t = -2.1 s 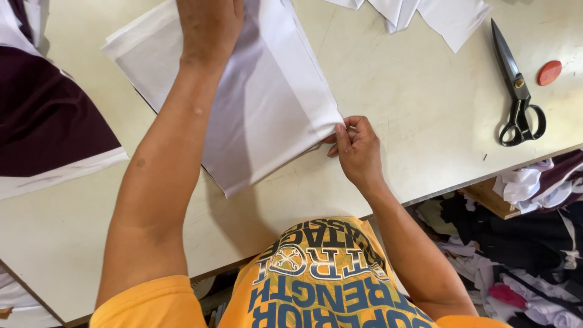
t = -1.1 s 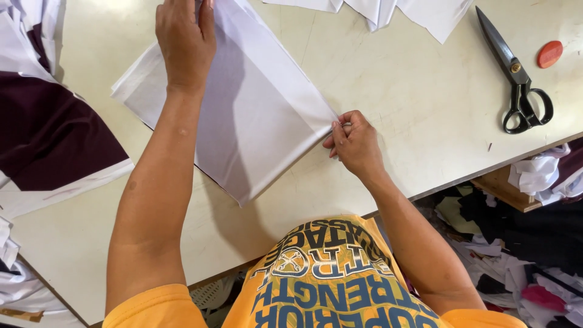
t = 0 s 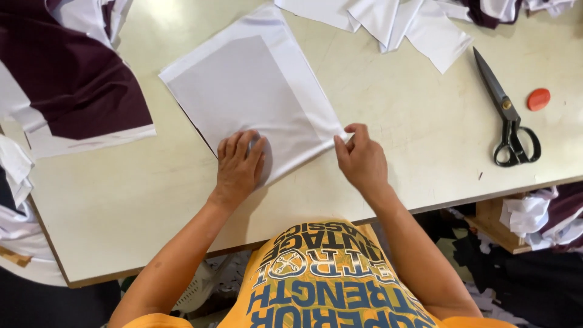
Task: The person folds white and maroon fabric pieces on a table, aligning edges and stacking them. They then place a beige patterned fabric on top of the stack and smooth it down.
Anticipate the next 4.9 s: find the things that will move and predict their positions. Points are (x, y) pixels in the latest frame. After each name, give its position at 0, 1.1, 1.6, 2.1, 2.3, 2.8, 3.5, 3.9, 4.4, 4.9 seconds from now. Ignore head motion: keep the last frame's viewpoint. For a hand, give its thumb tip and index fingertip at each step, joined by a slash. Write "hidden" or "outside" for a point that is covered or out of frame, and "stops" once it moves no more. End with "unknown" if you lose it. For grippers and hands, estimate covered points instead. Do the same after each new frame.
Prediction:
folded white and maroon fabric panel: (251, 96) (255, 131) (257, 132) (249, 141) (256, 142) (259, 142) (276, 93) (273, 86) stops
white and maroon fabric panel: (73, 73) (73, 73) (73, 73) (73, 73) (73, 73) (73, 73) (85, 91) (124, 155) (150, 178) (176, 217)
left hand: (264, 155)/(263, 140) (265, 62)/(266, 62) (272, 84)/(268, 64) (217, 142)/(202, 118) (244, 146)/(235, 120) (248, 147)/(236, 121) (133, 138)/(103, 124) (204, 242)/(191, 229) (210, 271)/(205, 273) (222, 320)/(219, 316)
right hand: (337, 141)/(344, 139) (299, 185)/(298, 176) (298, 172)/(293, 158) (257, 141)/(260, 105) (255, 117)/(250, 84) (279, 65)/(279, 63) (277, 90)/(277, 56) (221, 234)/(194, 216) (240, 249)/(239, 247) (273, 269)/(268, 267)

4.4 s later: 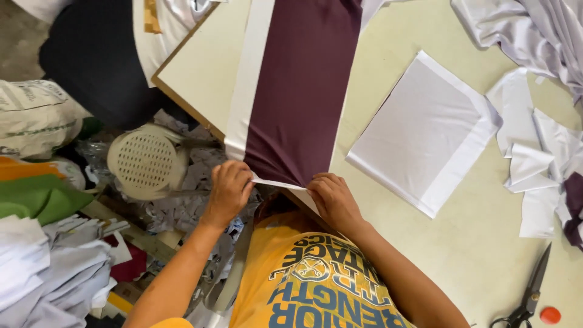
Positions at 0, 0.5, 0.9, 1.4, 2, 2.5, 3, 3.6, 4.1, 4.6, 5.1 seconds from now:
white and maroon fabric panel: (296, 87) (293, 126) (291, 104) (294, 90) (284, 80) (282, 77) (275, 72) (247, 36) (292, 74) (288, 122) (285, 103)
left hand: (256, 183)/(251, 180) (248, 222)/(249, 217) (250, 58)/(249, 51) (253, 18)/(249, 16) (242, 34)/(236, 37) (233, 15)/(230, 3) (242, 55)/(225, 18) (211, 84)/(219, 80) (288, 90)/(298, 80) (288, 60)/(283, 57) (294, 58)/(290, 59)
right hand: (306, 192)/(306, 190) (322, 229)/(317, 224) (336, 76)/(336, 69) (337, 28)/(335, 26) (281, 36)/(272, 19) (279, 17)/outside outside outside (280, 151)/(279, 131) (309, 160)/(311, 151) (302, 85)/(320, 65)

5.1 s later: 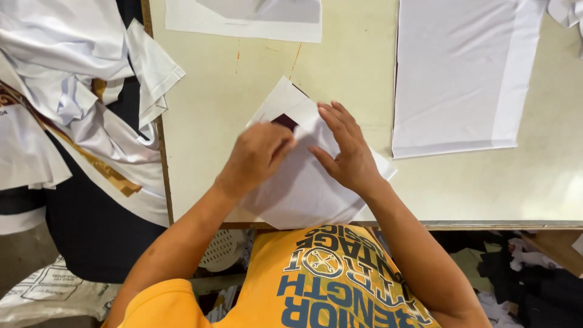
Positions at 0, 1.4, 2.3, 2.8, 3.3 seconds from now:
white and maroon fabric panel: (305, 164) (318, 178) (290, 165) (394, 99) (496, 71)
left hand: (291, 134)/(286, 135) (297, 135)/(295, 132) (192, 99)/(184, 100) outside outside
right hand: (314, 144)/(318, 116) (353, 153)/(363, 132) (364, 161)/(374, 150) (441, 181)/(464, 164) (520, 148)/(527, 140)

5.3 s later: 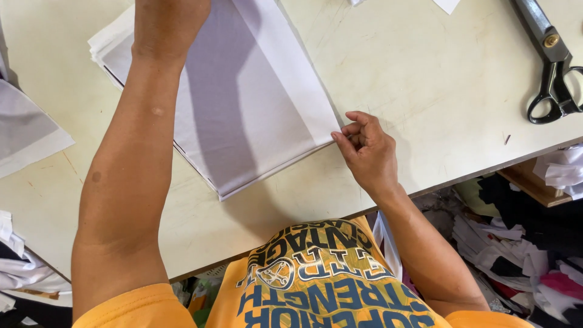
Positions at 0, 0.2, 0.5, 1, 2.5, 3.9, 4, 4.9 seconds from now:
white and maroon fabric panel: (228, 87) (228, 91) (222, 86) (223, 88) (270, 130) (266, 137) stops
white and maroon fabric panel: (23, 128) (23, 128) (23, 128) (23, 128) outside (98, 259) (125, 272) (137, 225)
right hand: (339, 134)/(349, 116) (338, 136)/(350, 118) (336, 137)/(349, 118) (336, 139)/(349, 119) (327, 194)/(327, 185) outside/(196, 325) outside (203, 289)/(184, 277)

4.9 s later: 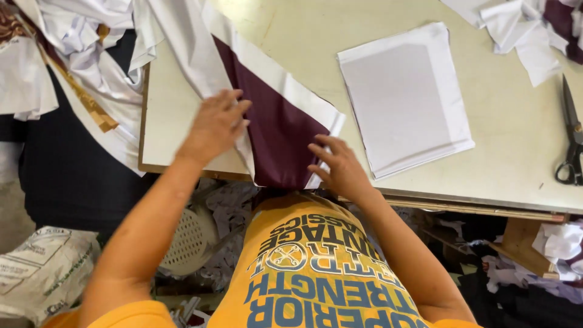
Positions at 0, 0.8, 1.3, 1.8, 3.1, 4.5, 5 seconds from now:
white and maroon fabric panel: (264, 105) (238, 92) (241, 80) (242, 99) (206, 33) (240, 66) (252, 85)
left hand: (243, 125)/(244, 107) (192, 35)/(184, 25) (232, 27)/(225, 10) (336, 195)/(329, 181) (206, 59)/(199, 43) (229, 57)/(228, 53) (242, 50)/(248, 37)
right hand: (306, 176)/(303, 153) (338, 182)/(342, 167) (355, 164)/(360, 154) (352, 165)/(356, 167) (273, 75)/(267, 61) (281, 121)/(282, 118) (298, 105)/(301, 111)

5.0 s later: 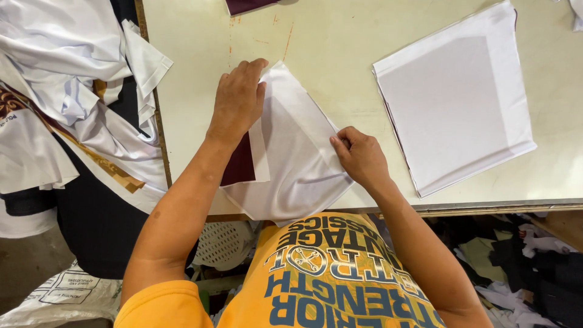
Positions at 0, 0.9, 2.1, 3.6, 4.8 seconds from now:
white and maroon fabric panel: (287, 146) (289, 148) (412, 153) (490, 102) (480, 108)
left hand: (262, 85)/(266, 68) (248, 77)/(243, 81) (348, 27)/(348, 21) (457, 149)/(462, 136) (476, 187)/(474, 172)
right hand: (333, 139)/(336, 142) (342, 179)/(351, 156) (509, 245)/(512, 237) (536, 151)/(531, 148) (528, 159)/(521, 154)

